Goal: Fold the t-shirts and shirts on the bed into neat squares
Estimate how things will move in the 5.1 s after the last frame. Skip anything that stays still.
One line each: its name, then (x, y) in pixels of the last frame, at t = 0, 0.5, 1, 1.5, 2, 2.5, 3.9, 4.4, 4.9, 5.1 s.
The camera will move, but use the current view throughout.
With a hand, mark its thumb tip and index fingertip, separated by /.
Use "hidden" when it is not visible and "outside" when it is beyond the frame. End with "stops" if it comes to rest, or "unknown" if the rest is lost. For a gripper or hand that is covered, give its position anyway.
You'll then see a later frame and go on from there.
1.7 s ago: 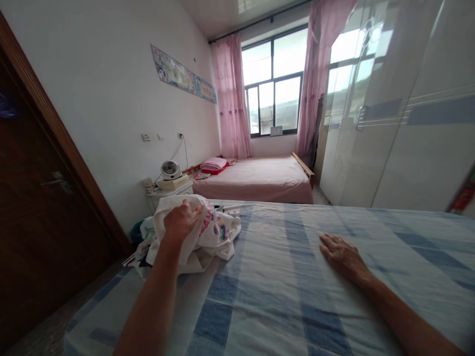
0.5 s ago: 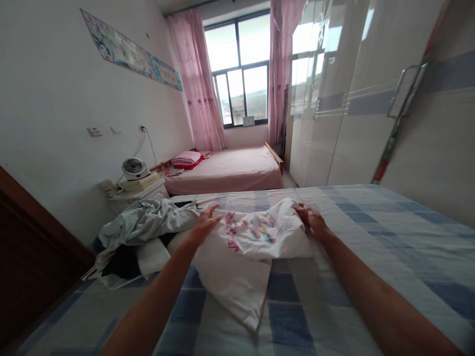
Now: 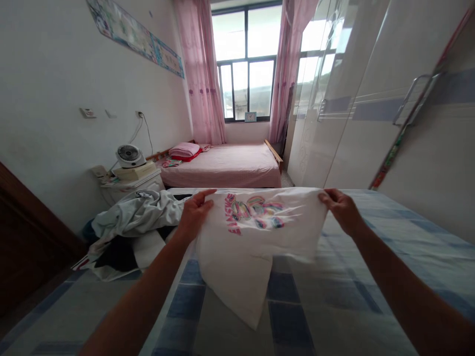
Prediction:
white t-shirt with colorful print: (254, 235) (283, 273) (284, 272) (278, 203) (278, 214) (277, 227) (276, 174) (278, 215) (279, 230) (279, 230)
left hand: (216, 204)/(216, 193) (219, 231)/(220, 226) (230, 224)/(227, 228) (214, 140)/(215, 142) (208, 217)/(206, 222) (228, 243)/(229, 234) unknown
right hand: (319, 197)/(317, 198) (344, 237)/(339, 233) (332, 235)/(331, 235) (345, 165)/(346, 164) (365, 233)/(362, 230) (335, 235)/(323, 228) (343, 136)/(345, 134) (361, 228)/(359, 228) unknown

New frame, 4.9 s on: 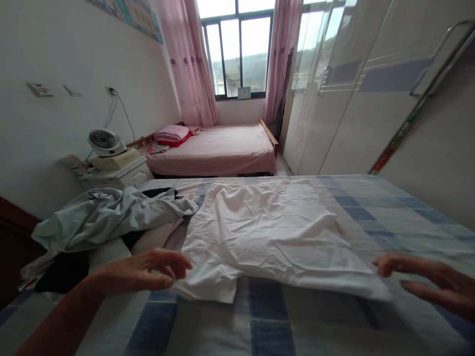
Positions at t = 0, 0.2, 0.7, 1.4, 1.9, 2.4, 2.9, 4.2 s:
white t-shirt with colorful print: (263, 235) (263, 235) (265, 235) (274, 243) (279, 247) (269, 229) (271, 235) (265, 233)
left hand: (174, 272)/(187, 266) (209, 245)/(215, 244) (217, 191)/(216, 189) (215, 237)/(217, 241) (224, 218)/(224, 220) (218, 167)/(216, 159) (232, 203)/(232, 198) (220, 179)/(216, 181)

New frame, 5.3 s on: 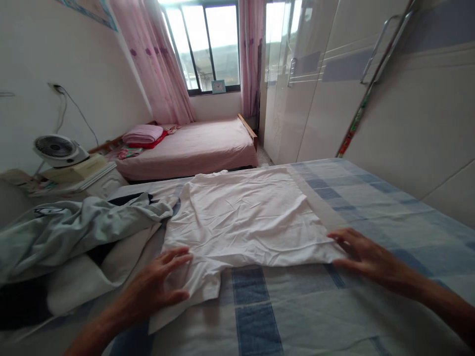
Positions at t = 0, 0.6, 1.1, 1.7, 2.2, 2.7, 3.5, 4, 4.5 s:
left hand: (186, 289)/(194, 259) (164, 267)/(175, 263) (155, 271)/(162, 271) (188, 226)/(194, 221) (213, 211)/(213, 202) unknown
right hand: (335, 256)/(326, 238) (337, 246)/(329, 243) (357, 248)/(351, 240) (331, 224)/(323, 220) (309, 201)/(309, 204) (310, 200)/(310, 202) (260, 221)/(260, 205) (283, 205)/(285, 194) (287, 191)/(294, 184)

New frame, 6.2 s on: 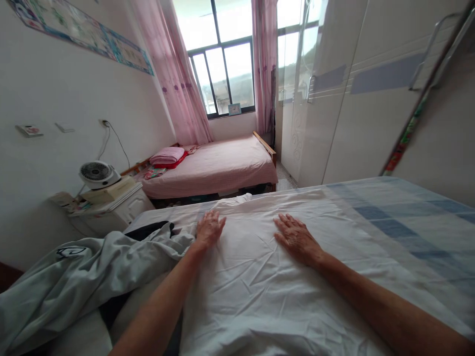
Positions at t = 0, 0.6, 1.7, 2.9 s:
white t-shirt with colorful print: (267, 259) (267, 259) (287, 274) (295, 296)
left hand: (227, 219)/(225, 213) (228, 232)/(228, 224) outside outside
right hand: (277, 234)/(275, 220) (277, 234)/(275, 221) outside/(419, 329) outside

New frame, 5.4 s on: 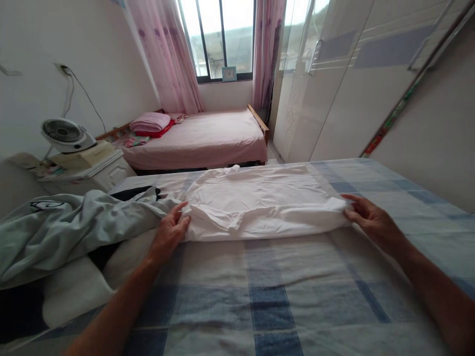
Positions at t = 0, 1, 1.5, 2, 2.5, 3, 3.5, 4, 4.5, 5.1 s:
left hand: (195, 216)/(192, 202) (193, 215)/(197, 206) (204, 214)/(217, 205) (207, 201)/(211, 197) (199, 215)/(208, 202) (205, 215)/(209, 210) (198, 219)/(211, 203) (201, 206)/(202, 200) (202, 215)/(211, 202) (204, 206)/(203, 199)

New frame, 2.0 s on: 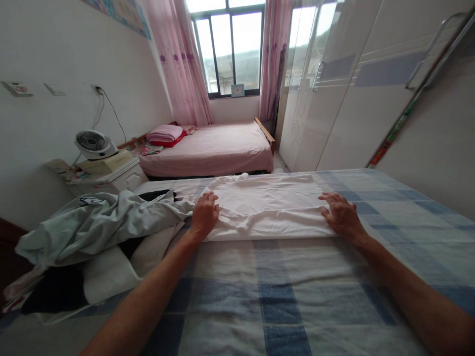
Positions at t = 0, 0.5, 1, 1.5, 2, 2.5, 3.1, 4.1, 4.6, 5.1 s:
left hand: (217, 205)/(221, 201) (210, 218)/(217, 206) (215, 218)/(219, 214) (209, 221)/(220, 207) (211, 209)/(212, 204) (212, 218)/(220, 207) (214, 209)/(214, 203) (222, 197)/(221, 192) (219, 182)/(217, 178) (217, 176)/(214, 165)
right hand: (321, 206)/(316, 199) (296, 216)/(292, 205) (248, 221)/(242, 221) (254, 218)/(245, 212) (253, 215)/(246, 213) (254, 218)/(247, 215) (253, 215)/(245, 213) (267, 196)/(263, 186) (311, 179)/(307, 174) (320, 175)/(318, 173)

